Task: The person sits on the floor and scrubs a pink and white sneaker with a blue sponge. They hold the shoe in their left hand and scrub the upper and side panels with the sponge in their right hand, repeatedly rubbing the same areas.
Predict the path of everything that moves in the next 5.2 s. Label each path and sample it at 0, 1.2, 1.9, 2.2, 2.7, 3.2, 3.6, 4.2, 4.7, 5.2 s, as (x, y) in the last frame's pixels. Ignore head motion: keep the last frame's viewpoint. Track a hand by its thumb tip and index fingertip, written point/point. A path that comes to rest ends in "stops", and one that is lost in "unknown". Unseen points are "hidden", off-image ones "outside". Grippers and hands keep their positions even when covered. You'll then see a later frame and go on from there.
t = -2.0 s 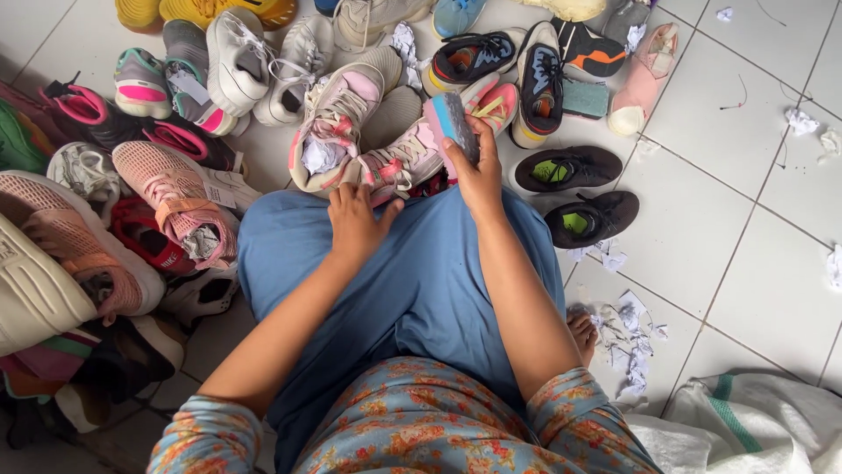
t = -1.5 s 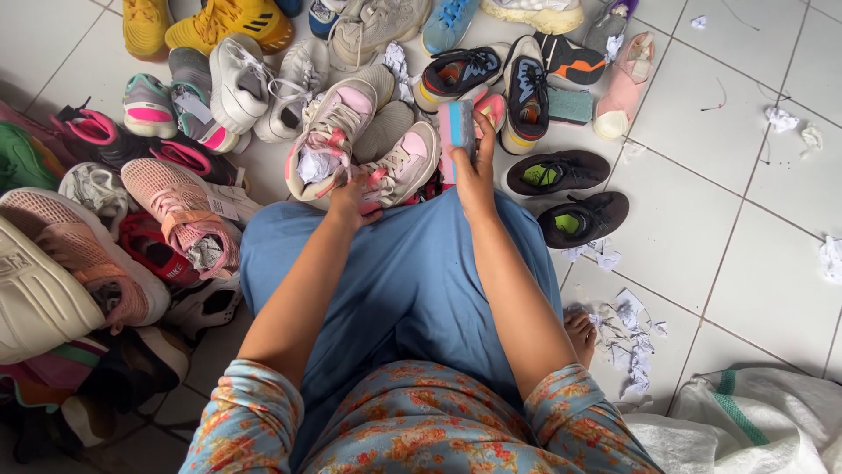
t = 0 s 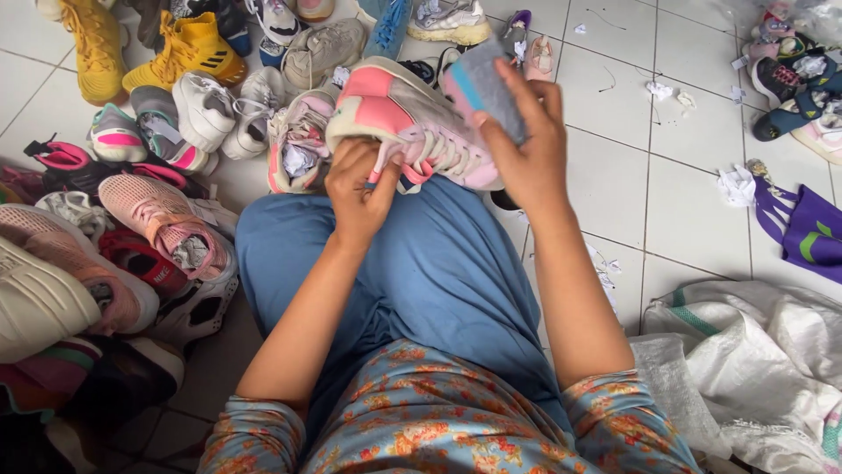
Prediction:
pink and white sneaker: (410, 129) (394, 156) (424, 162) (418, 159) (431, 163) (414, 157) (399, 159) (425, 159) (432, 163) (415, 161)
blue and pink sponge: (485, 92) (428, 161) (467, 130) (460, 137) (519, 169) (455, 148) (421, 131) (481, 160) (524, 178) (455, 147)
left hand: (397, 152)/(396, 160) (408, 177)/(388, 198) (426, 184)/(406, 202) stops
right hand: (483, 118)/(503, 62) (425, 187)/(431, 142) (463, 151)/(475, 108) (455, 154)/(465, 116) (510, 187)/(530, 155) (456, 169)/(461, 125) (424, 152)/(422, 107) (471, 182)/(482, 144) (514, 197)/(532, 165) (455, 169)/(458, 126)

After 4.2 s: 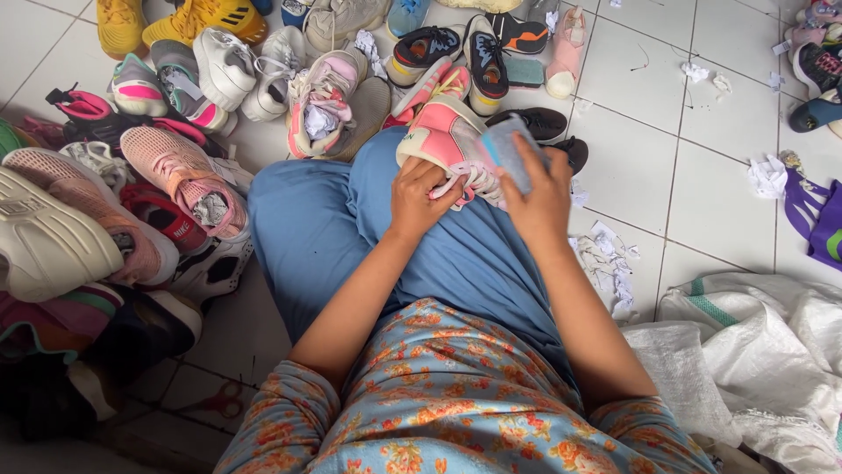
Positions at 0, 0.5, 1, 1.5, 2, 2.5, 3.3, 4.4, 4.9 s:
pink and white sneaker: (458, 150) (466, 154) (448, 152) (431, 155) (455, 151) (464, 155) (450, 156) stops
blue and pink sponge: (514, 154) (556, 175) (490, 140) (444, 131) (511, 153) (553, 177) (488, 120) (540, 188) (520, 145)
right hand: (502, 176)/(517, 137) (545, 194)/(565, 162) (487, 162)/(495, 118) (446, 149)/(441, 107) (504, 176)/(516, 137) (542, 196)/(562, 163) (487, 136)/(495, 98) (526, 207)/(545, 174) (515, 167)/(526, 131)

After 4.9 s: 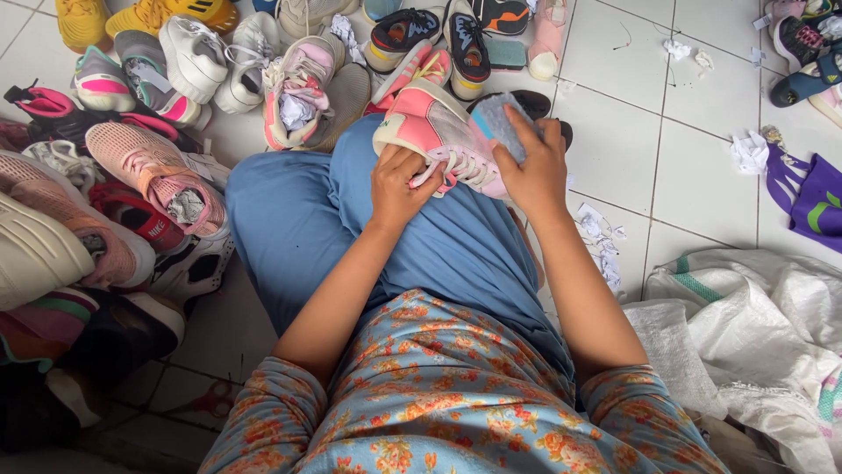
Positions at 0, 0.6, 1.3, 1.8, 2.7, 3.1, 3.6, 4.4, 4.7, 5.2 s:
pink and white sneaker: (437, 138) (416, 143) (439, 136) (439, 136) (414, 133) (418, 130) (440, 137) (417, 137) (420, 135) (436, 133)
blue and pink sponge: (503, 126) (426, 119) (503, 145) (501, 153) (434, 118) (457, 136) (511, 163) (437, 118) (459, 121) (493, 167)
right hand: (499, 150)/(508, 112) (424, 150)/(421, 100) (495, 163)/(514, 124) (492, 177)/(508, 136) (439, 141)/(439, 97) (452, 158)/(459, 113) (498, 186)/(515, 149) (441, 147)/(435, 100) (454, 144)/(458, 97) (481, 192)/(495, 151)

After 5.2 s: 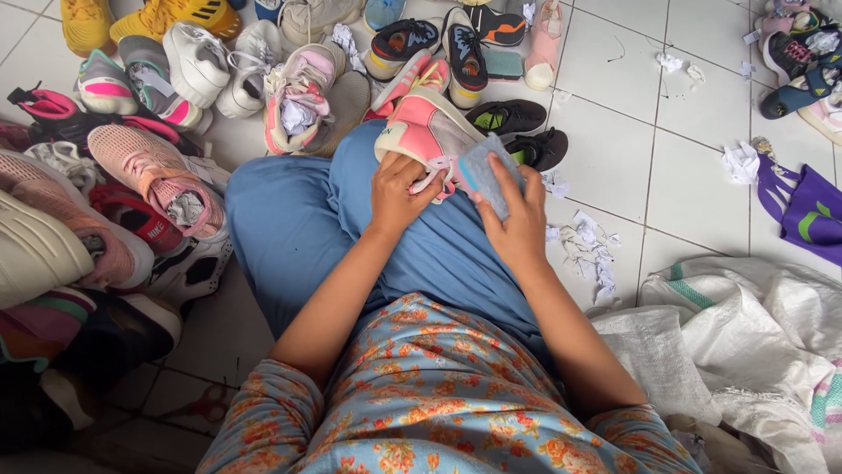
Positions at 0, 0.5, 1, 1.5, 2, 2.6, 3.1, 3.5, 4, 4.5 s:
blue and pink sponge: (489, 174) (513, 180) (497, 150) (470, 120) (462, 118) (491, 170) (521, 162) (481, 134) (460, 114) (485, 165)
right hand: (477, 198)/(492, 159) (498, 202)/(516, 167) (488, 173)/(499, 134) (468, 140)/(472, 100) (459, 139)/(466, 95) (480, 193)/(495, 154) (511, 183)/(528, 149) (481, 155)/(485, 118) (462, 132)/(466, 93) (474, 188)/(489, 147)

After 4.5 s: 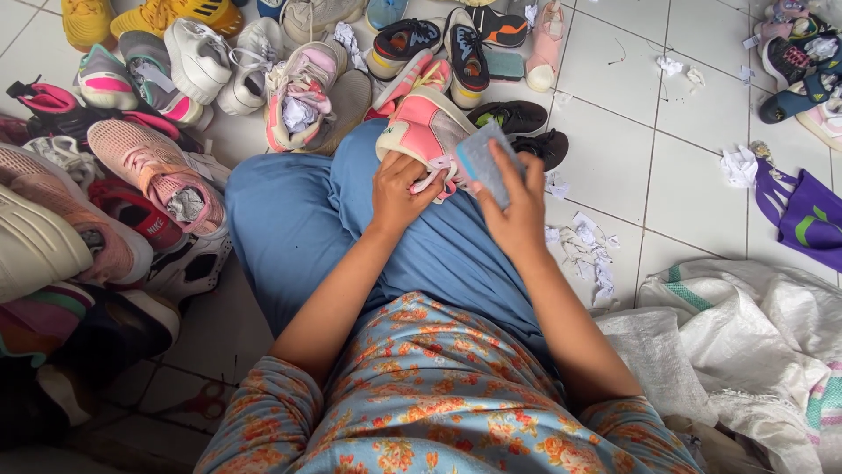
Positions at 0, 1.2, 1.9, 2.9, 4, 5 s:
blue and pink sponge: (488, 163) (482, 148) (442, 106) (505, 159) (459, 129) (499, 154)
right hand: (477, 186)/(493, 145) (476, 169)/(486, 126) (444, 130)/(443, 85) (497, 180)/(511, 142) (457, 152)/(458, 110) (493, 173)/(507, 134)

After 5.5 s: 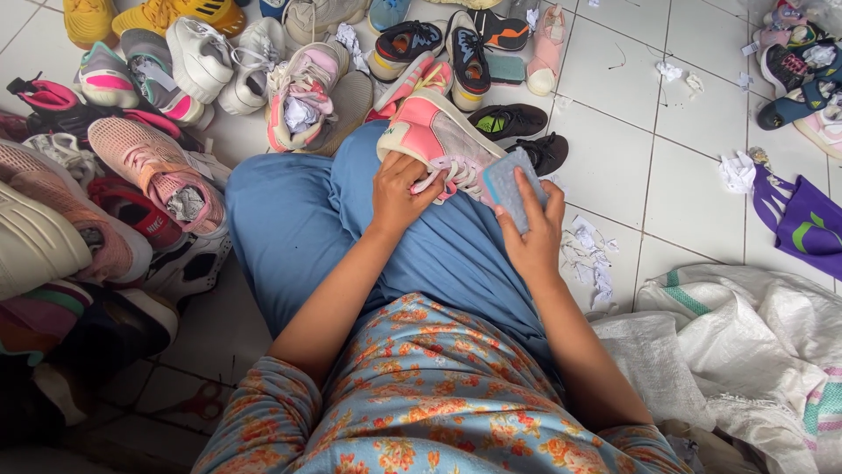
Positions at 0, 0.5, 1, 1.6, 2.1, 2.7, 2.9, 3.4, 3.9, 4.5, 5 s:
pink and white sneaker: (442, 146) (433, 141) (430, 146) (418, 140) (437, 144) (442, 147) (429, 141) (430, 148) (427, 144) (435, 142) (443, 146)
blue and pink sponge: (513, 188) (487, 162) (478, 132) (457, 142) (505, 173) (529, 163) (482, 161) (478, 133) (467, 120) (497, 174) (528, 187)
right hand: (498, 208)/(518, 172) (478, 182)/(490, 142) (476, 149)/(482, 112) (452, 165)/(457, 122) (491, 193)/(509, 158) (517, 182)/(537, 145) (474, 182)/(488, 142) (475, 151)/(483, 114) (469, 143)/(474, 100) (487, 197)/(501, 159) (514, 207)/(535, 173)

